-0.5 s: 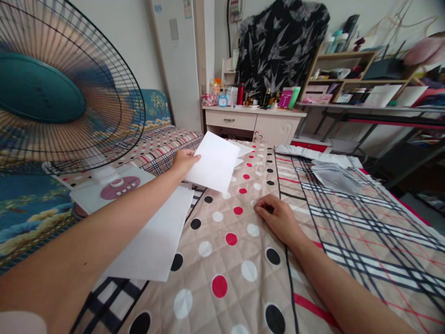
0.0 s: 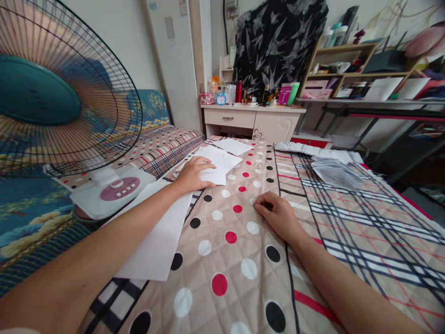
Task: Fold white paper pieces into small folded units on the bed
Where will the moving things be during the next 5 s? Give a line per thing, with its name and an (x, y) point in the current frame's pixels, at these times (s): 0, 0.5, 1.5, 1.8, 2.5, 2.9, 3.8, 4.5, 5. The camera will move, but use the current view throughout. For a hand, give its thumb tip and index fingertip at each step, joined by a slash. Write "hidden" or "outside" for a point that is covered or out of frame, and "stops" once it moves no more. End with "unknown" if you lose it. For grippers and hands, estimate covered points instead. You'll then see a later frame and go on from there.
small white paper sheet with writing: (217, 163) (214, 160) (210, 164) (210, 164) (212, 162) (217, 173) (219, 176) (252, 182) (242, 178)
left hand: (215, 183)/(215, 169) (217, 180)/(216, 179) (217, 184)/(212, 184) (218, 186)/(213, 183) (217, 181)/(213, 182) (229, 188)/(227, 188) (213, 177)/(208, 164) (235, 198)/(250, 199) (241, 204)/(243, 208)
right hand: (257, 205)/(256, 206) (257, 204)/(256, 206) (257, 204)/(256, 206) (257, 205)/(256, 207) (256, 204)/(256, 207) (253, 205)/(252, 202) (254, 206)/(252, 207) (258, 194)/(256, 194) (280, 183)/(270, 196)

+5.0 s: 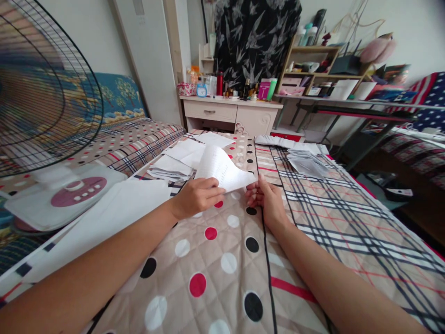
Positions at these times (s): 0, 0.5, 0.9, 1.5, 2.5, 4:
left hand: (221, 198)/(224, 202) (213, 193)/(215, 198) (232, 205)/(231, 199) (230, 198)/(228, 202) (230, 201)/(229, 202) (228, 202)/(229, 204)
right hand: (259, 174)/(249, 188) (246, 184)/(248, 195) (236, 190)/(238, 201) (231, 197)/(233, 203) (226, 200)/(233, 206) (228, 201)/(231, 207)

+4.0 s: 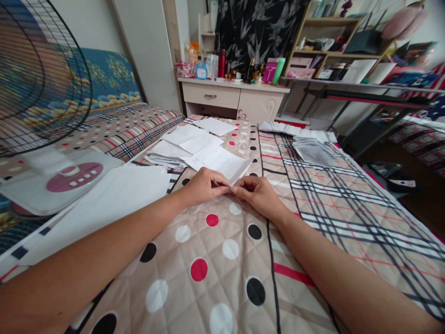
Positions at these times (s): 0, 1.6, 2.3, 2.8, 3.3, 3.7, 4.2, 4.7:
small white paper sheet with writing: (221, 164) (237, 163) (231, 166) (245, 164) (242, 170) (240, 169) (238, 166) (237, 167)
stack of large white paper sheets: (108, 206) (108, 206) (108, 206) (108, 206) (108, 206) (114, 222) (116, 216) (119, 211)
left hand: (230, 190)/(231, 191) (156, 143)/(153, 134) (223, 183)/(232, 179) (219, 173)/(222, 178) (166, 175)/(167, 155) (121, 199)/(109, 178) unknown
right hand: (230, 188)/(234, 194) (264, 174)/(267, 183) (247, 184)/(251, 195) (250, 175)/(261, 156) (248, 177)/(250, 169) (244, 178)/(246, 170) (244, 178)/(245, 173) (243, 179)/(245, 176)

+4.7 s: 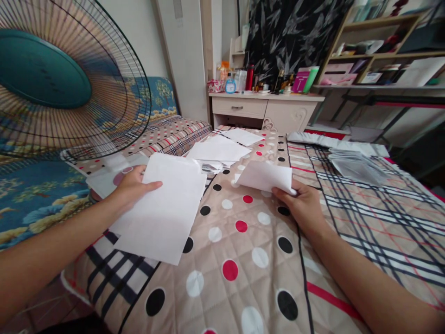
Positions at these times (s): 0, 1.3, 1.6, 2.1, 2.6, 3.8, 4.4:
small white paper sheet with writing: (266, 177) (291, 208) (286, 210) (284, 191) (287, 190) (286, 193) (286, 194)
stack of large white paper sheets: (162, 207) (211, 164) stops
left hand: (163, 183)/(155, 172) (277, 209)/(287, 208) (265, 222)/(277, 219) (275, 191)/(265, 187) (274, 189)/(266, 185) (269, 173)/(263, 174) (267, 175)/(263, 177)
right hand: (272, 190)/(274, 187) (307, 217)/(307, 214) (301, 224)/(296, 222) (300, 198)/(310, 207) (301, 191)/(305, 191) (315, 186)/(321, 198) (313, 187)/(327, 200)

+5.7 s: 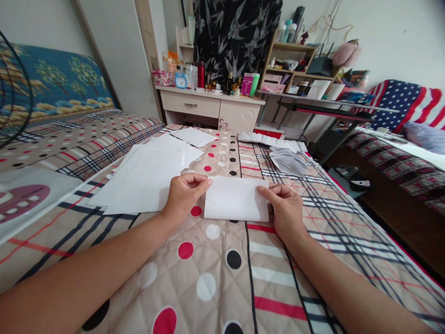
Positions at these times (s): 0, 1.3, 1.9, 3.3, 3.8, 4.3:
small white paper sheet with writing: (236, 199) (235, 200) (234, 206) (229, 207) (241, 208) (234, 208)
left hand: (213, 181)/(210, 182) (212, 181)/(207, 183) (211, 192)/(214, 188) (230, 215)/(227, 198) (223, 209)/(227, 189) (229, 219)/(237, 209)
right hand: (259, 187)/(269, 196) (257, 188)/(268, 196) (250, 197)/(258, 188) (223, 182)/(222, 172) (206, 196)/(213, 175) (243, 210)/(242, 190)

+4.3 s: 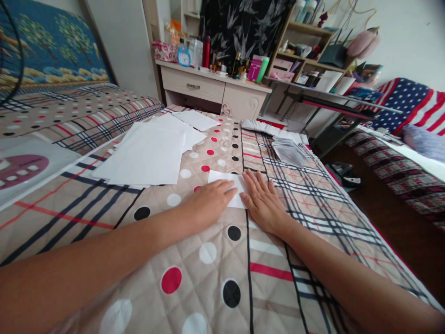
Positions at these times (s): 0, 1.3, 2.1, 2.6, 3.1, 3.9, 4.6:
small white paper sheet with writing: (235, 190) (233, 190) (234, 190) (236, 190) (234, 190) (236, 155) (244, 150)
left hand: (230, 199)/(238, 191) (254, 236)/(251, 211) (225, 231)/(220, 200) (253, 204)/(250, 175) (226, 184)/(224, 170) (230, 169)/(223, 171) (238, 175)/(231, 174)
right hand: (244, 192)/(244, 175) (240, 245)/(247, 197) (225, 208)/(226, 181) (243, 201)/(240, 182) (248, 193)/(261, 172) (259, 161)/(262, 156) (238, 171)/(243, 185)

